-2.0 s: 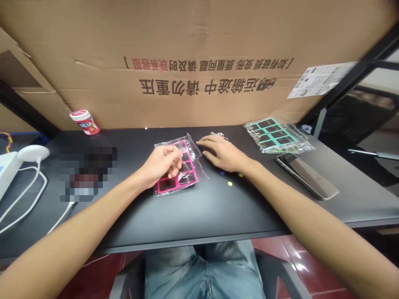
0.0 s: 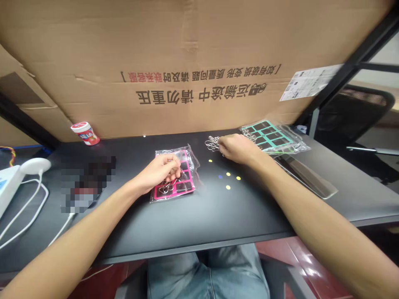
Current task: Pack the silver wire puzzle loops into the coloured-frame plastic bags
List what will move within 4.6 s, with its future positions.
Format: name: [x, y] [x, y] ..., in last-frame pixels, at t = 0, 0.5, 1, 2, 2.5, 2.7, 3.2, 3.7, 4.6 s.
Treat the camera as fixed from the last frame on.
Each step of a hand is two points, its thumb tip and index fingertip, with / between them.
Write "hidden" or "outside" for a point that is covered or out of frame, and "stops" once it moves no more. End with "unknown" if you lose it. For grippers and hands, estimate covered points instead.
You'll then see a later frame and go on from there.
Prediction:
silver wire puzzle loop: hidden [208, 149] [219, 159] [222, 157] [221, 160] [221, 160] [216, 164] [218, 162] [193, 165]
right hand: [224, 146]/[224, 151] [207, 145]/[204, 146] [220, 162]/[216, 160] [227, 162]/[222, 156] [228, 163]/[226, 161] [226, 161]/[224, 159] [220, 159]/[219, 158] [221, 163]/[220, 157] [197, 159]/[197, 155]

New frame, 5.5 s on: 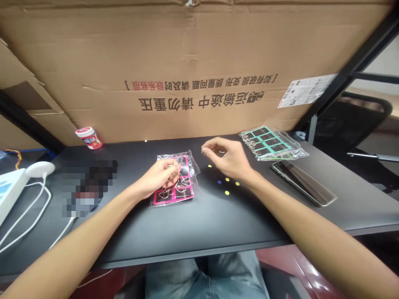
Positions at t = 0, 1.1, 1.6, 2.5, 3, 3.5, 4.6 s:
tangled bunch of silver wire loops: [213, 147] [213, 147] [213, 147] [213, 147] [213, 147] [213, 147] [222, 146]
silver wire puzzle loop: hidden [218, 158] [218, 159] [227, 158] [226, 155] [195, 169] hidden
right hand: [202, 154]/[201, 156] [218, 160]/[218, 162] [219, 163]/[218, 159] [217, 152]/[214, 152] [231, 158]/[229, 162] [198, 156]/[197, 158] [226, 137]/[226, 142]

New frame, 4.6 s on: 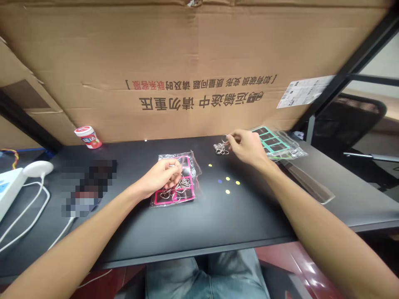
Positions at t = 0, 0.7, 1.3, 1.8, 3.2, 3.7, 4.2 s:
tangled bunch of silver wire loops: [222, 146] [217, 146] [206, 148] [188, 170] hidden hidden hidden
silver wire puzzle loop: hidden [227, 160] [227, 160] hidden [219, 167] [195, 169] hidden
right hand: [227, 137]/[226, 143] [231, 124]/[231, 133] [223, 128]/[221, 138] [197, 166]/[193, 170] [226, 169]/[228, 170] [205, 164]/[204, 165] [244, 167]/[245, 163]

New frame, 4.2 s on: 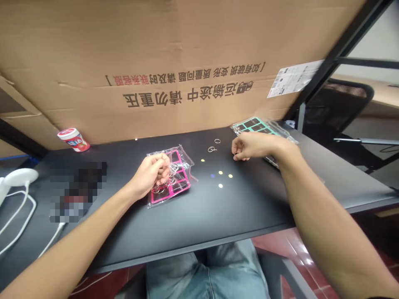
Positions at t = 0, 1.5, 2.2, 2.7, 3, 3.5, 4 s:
plastic bag with pink frame: [170, 175] [168, 177] [162, 170] [178, 163] [181, 166] [210, 139] hidden
silver wire puzzle loop: [218, 141] [216, 143] [184, 156] hidden hidden hidden hidden
left hand: [171, 164]/[166, 168] [171, 167]/[167, 169] [167, 157]/[161, 161] [156, 149]/[141, 137] [166, 159]/[162, 146] [161, 159]/[164, 158] [159, 161]/[162, 162]
right hand: [237, 161]/[237, 157] [218, 145]/[217, 146] [184, 161]/[184, 150] [195, 150]/[189, 141] [199, 149]/[194, 151] [227, 132]/[224, 132] unknown

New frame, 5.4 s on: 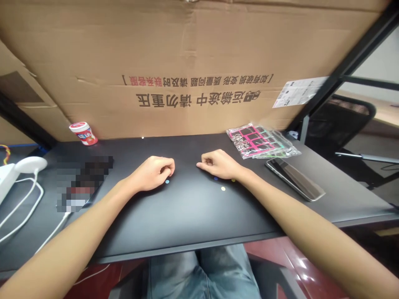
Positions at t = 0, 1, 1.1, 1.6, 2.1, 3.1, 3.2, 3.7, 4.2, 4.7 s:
plastic bag with pink frame: [249, 140] [249, 140] [249, 140] [249, 140] [249, 140] [248, 139] [242, 140] [204, 149] [183, 156] [181, 158]
left hand: [167, 170]/[169, 176] [167, 170]/[170, 176] [167, 170]/[170, 176] [166, 169]/[169, 175] [166, 168]/[168, 174] [166, 170]/[169, 176] [166, 170]/[170, 177] [177, 165]/[178, 161] [173, 151]/[177, 151] [173, 151]/[173, 155]
right hand: [199, 165]/[211, 168] [200, 165]/[212, 168] [200, 165]/[212, 168] [200, 165]/[210, 168] [200, 165]/[210, 168] [263, 133]/[263, 140] [259, 133]/[258, 138] [222, 133]/[221, 137] [204, 155]/[205, 144] [198, 171]/[190, 166]

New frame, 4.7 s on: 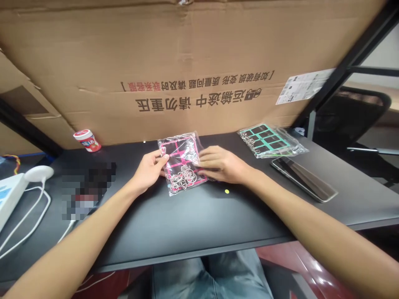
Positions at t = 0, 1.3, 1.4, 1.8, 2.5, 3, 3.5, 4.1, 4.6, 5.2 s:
plastic bag with pink frame: [181, 163] [183, 163] [181, 163] [181, 164] [184, 165] [183, 165] [181, 163] [181, 171] stops
small bunch of silver wire loops: hidden [203, 152] [205, 152] [205, 152] [209, 157] [206, 152] [206, 152] [206, 152] [212, 156] [211, 156]
left hand: [173, 156]/[174, 160] [172, 154]/[172, 156] [172, 154]/[173, 155] [173, 155]/[174, 155] [174, 156]/[175, 155] [174, 156]/[175, 158] [172, 154]/[166, 160] [176, 160]/[166, 166] [173, 160]/[164, 164] [174, 159]/[172, 160]
right hand: [199, 175]/[192, 170] [208, 159]/[203, 158] [203, 171]/[199, 169] [202, 178]/[189, 175] [211, 158]/[211, 157] [202, 176]/[203, 177] [200, 171]/[202, 170] [192, 197]/[188, 190] [212, 160]/[212, 158] [212, 187]/[209, 184]

